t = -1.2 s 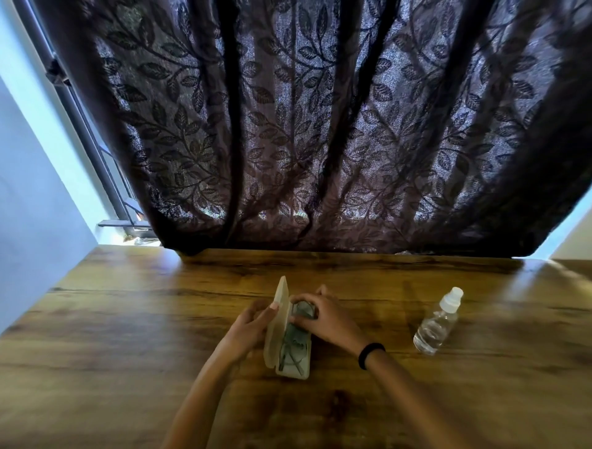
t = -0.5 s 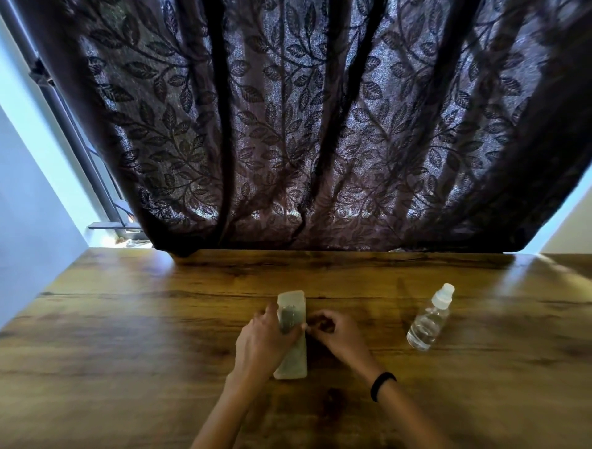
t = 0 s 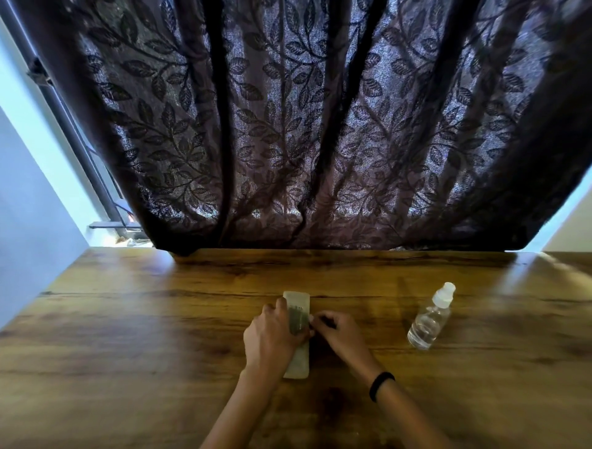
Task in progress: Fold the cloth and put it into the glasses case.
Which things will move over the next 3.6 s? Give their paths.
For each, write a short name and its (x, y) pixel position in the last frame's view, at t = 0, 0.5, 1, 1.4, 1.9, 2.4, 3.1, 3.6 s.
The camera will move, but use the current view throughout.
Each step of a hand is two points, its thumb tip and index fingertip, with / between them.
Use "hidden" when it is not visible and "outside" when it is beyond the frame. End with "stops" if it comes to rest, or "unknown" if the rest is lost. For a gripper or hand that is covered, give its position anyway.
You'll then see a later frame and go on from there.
translucent white glasses case: (296, 335) (288, 318) stops
clear spray bottle with white cap: (430, 319) (430, 319) (430, 319) (430, 319) (430, 319) (433, 321) (330, 264) (306, 262)
left hand: (311, 323)/(283, 295) (308, 320)/(277, 286) (309, 318)/(273, 279) (310, 317)/(274, 274) (413, 326)/(385, 280) (441, 323)/(422, 306) (341, 263)/(327, 259) (312, 259)/(300, 255)
right hand: (308, 313)/(306, 316) (296, 299)/(297, 302) (296, 294)/(297, 299) (302, 297)/(304, 298) (384, 254)/(385, 250) (423, 288)/(423, 280) (329, 236)/(326, 228) (304, 245)/(298, 221)

